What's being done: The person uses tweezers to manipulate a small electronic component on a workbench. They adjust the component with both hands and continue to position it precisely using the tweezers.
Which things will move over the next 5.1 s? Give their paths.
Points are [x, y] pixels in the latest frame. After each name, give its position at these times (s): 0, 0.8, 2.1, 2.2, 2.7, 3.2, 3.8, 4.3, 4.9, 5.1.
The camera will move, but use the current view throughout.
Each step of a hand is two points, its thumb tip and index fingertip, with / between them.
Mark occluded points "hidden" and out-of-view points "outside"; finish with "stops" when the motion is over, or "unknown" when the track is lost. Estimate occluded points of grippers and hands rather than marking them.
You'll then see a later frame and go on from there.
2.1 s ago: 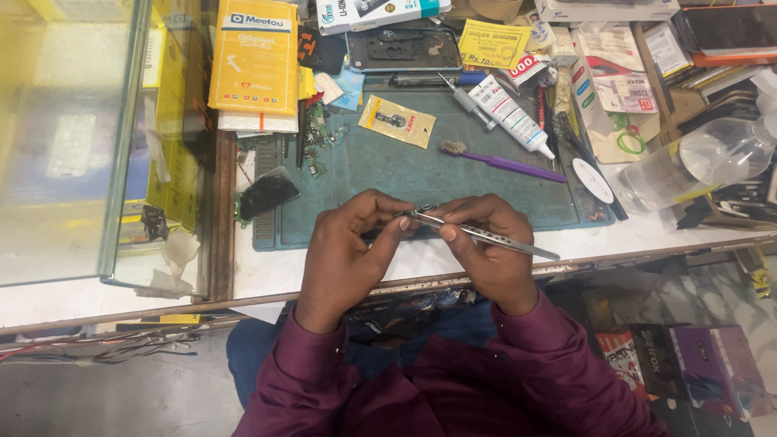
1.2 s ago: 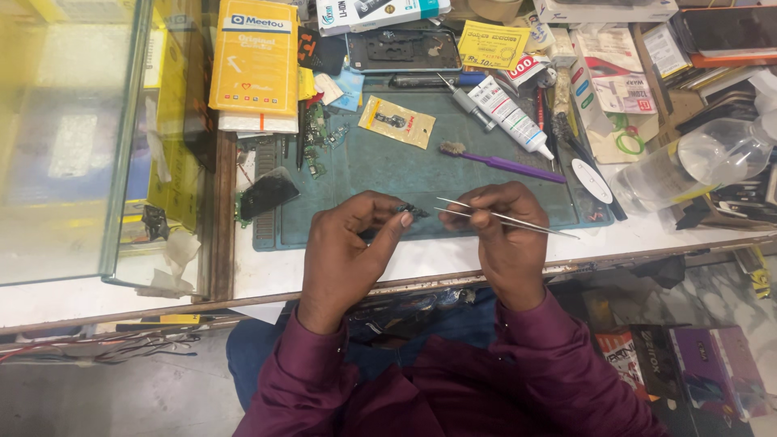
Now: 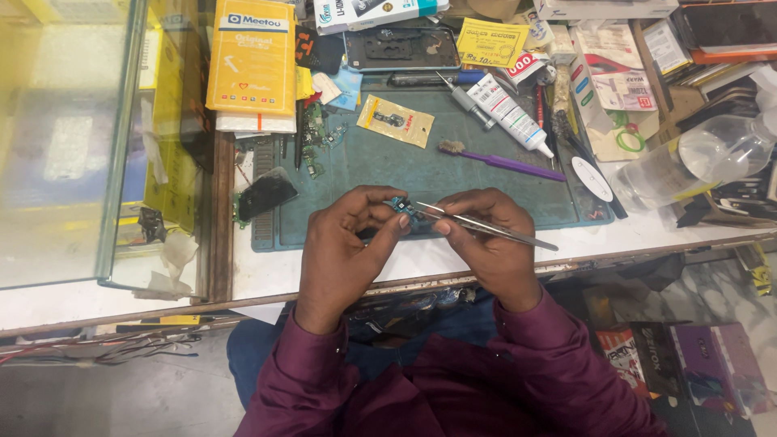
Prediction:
silver metal tweezers: [486, 228] [482, 229] [471, 244] [476, 239] [482, 234] [486, 220] [482, 226] stops
left hand: [405, 221]/[402, 195] [404, 218]/[402, 195] [405, 223]/[403, 200] [406, 225]/[404, 202] [408, 230]/[404, 208] [409, 231]/[402, 211] [407, 227]/[402, 207] [409, 230]/[402, 212] [408, 229]/[402, 208] [408, 225]/[400, 205]
right hand: [442, 225]/[451, 210] [438, 225]/[445, 212] [427, 233]/[437, 223] [431, 227]/[439, 218] [430, 224]/[438, 215] [431, 221]/[436, 211] [432, 223]/[429, 206] [434, 224]/[447, 218] [430, 226]/[437, 217] [434, 226]/[433, 219]

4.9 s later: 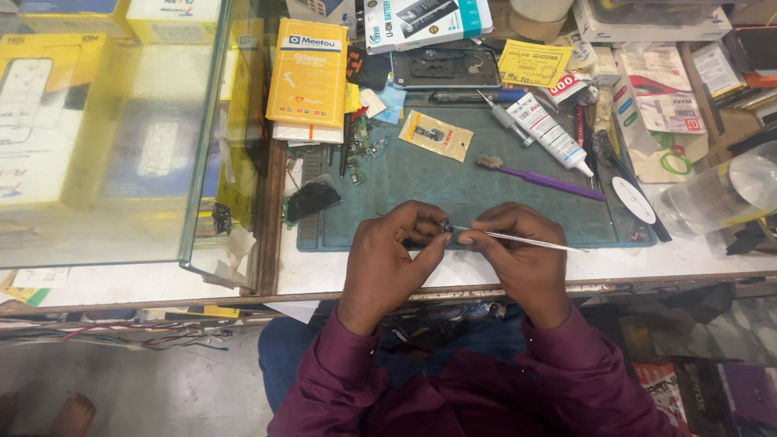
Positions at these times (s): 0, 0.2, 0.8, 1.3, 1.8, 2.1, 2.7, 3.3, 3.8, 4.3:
silver metal tweezers: [517, 239] [515, 241] [525, 223] [524, 223] [524, 223] [525, 228] [528, 228] [529, 225] [527, 230] [539, 221]
right hand: [465, 237]/[473, 229] [469, 237]/[469, 230] [473, 231]/[477, 222] [476, 231]/[479, 218] [474, 231]/[474, 220] [475, 234]/[476, 224] [474, 234]/[474, 225] [475, 232]/[476, 224] [473, 233]/[476, 224] [490, 222]/[492, 212]

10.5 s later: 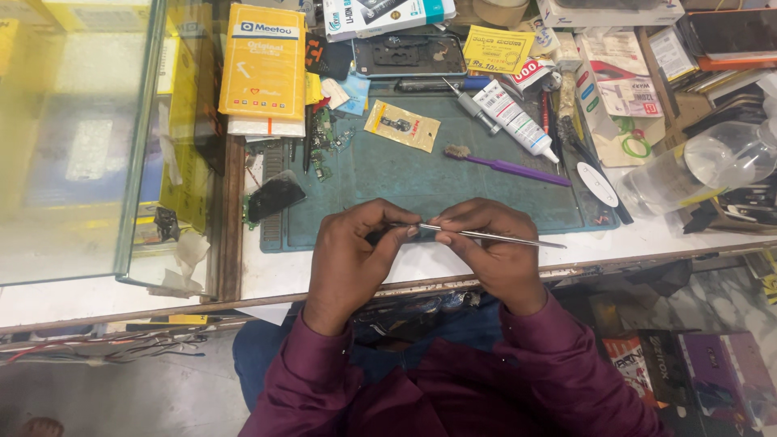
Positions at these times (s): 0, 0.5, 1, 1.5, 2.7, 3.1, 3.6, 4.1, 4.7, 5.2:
silver metal tweezers: [493, 237] [484, 260] [484, 253] [487, 245] [492, 242] [508, 231] [488, 241] [493, 243] [508, 233] [500, 235]
left hand: [410, 229]/[412, 220] [406, 227]/[408, 216] [406, 220]/[410, 214] [399, 216]/[403, 209] [409, 226]/[410, 217] stops
right hand: [439, 236]/[446, 228] [427, 238]/[442, 235] [430, 231]/[446, 231] [436, 231]/[446, 225] [439, 236]/[445, 228] [455, 228]/[467, 222] [435, 234]/[446, 227] [437, 237]/[448, 229] [458, 234]/[470, 227] [448, 232]/[458, 221]

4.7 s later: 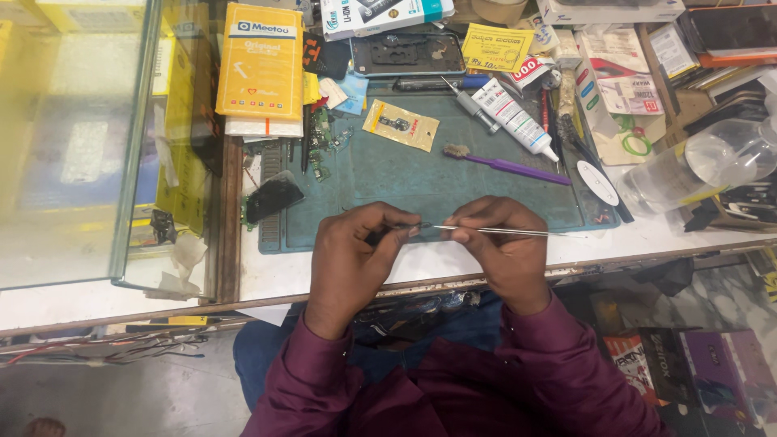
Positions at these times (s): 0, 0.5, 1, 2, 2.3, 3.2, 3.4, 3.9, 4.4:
silver metal tweezers: [507, 232] [499, 234] [497, 236] [494, 241] [494, 241] [495, 238] [499, 235] [501, 227] [499, 235]
left hand: [409, 230]/[412, 221] [412, 228]/[409, 217] [418, 227]/[412, 215] [420, 233]/[415, 203] [417, 231]/[415, 221] stops
right hand: [457, 234]/[469, 226] [447, 231]/[457, 221] [443, 233]/[455, 223] [437, 239]/[447, 229] [436, 238]/[446, 230] [438, 237]/[446, 228] [446, 235]/[453, 228] stops

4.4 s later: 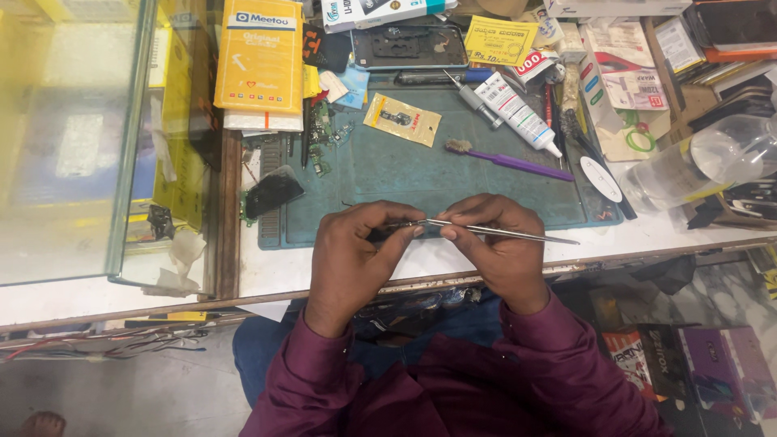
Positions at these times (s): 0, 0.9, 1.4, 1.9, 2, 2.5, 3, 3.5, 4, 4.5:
silver metal tweezers: [501, 232] [506, 225] [506, 224] [506, 225] [506, 225] [506, 225] [510, 219] [506, 218] [496, 226] [492, 226]
small blue circuit board: [408, 223] [408, 222] [409, 222] [408, 221] [408, 222] [408, 222] [406, 219] [415, 221] [418, 225] [426, 230]
left hand: [419, 228]/[417, 216] [419, 228]/[418, 219] [419, 229]/[418, 220] [419, 228]/[417, 221] [420, 228]/[418, 222] [419, 229]/[418, 222] [420, 227]/[417, 218] [420, 227]/[422, 218] [425, 232]/[418, 228] [418, 226]/[408, 242]
right hand: [448, 230]/[460, 221] [453, 232]/[465, 221] [452, 229]/[462, 223] [452, 229]/[464, 222] [453, 229]/[464, 223] [454, 229]/[464, 223] [460, 223]/[468, 214] [455, 215]/[456, 213] [436, 233]/[440, 225] [433, 232]/[437, 224]

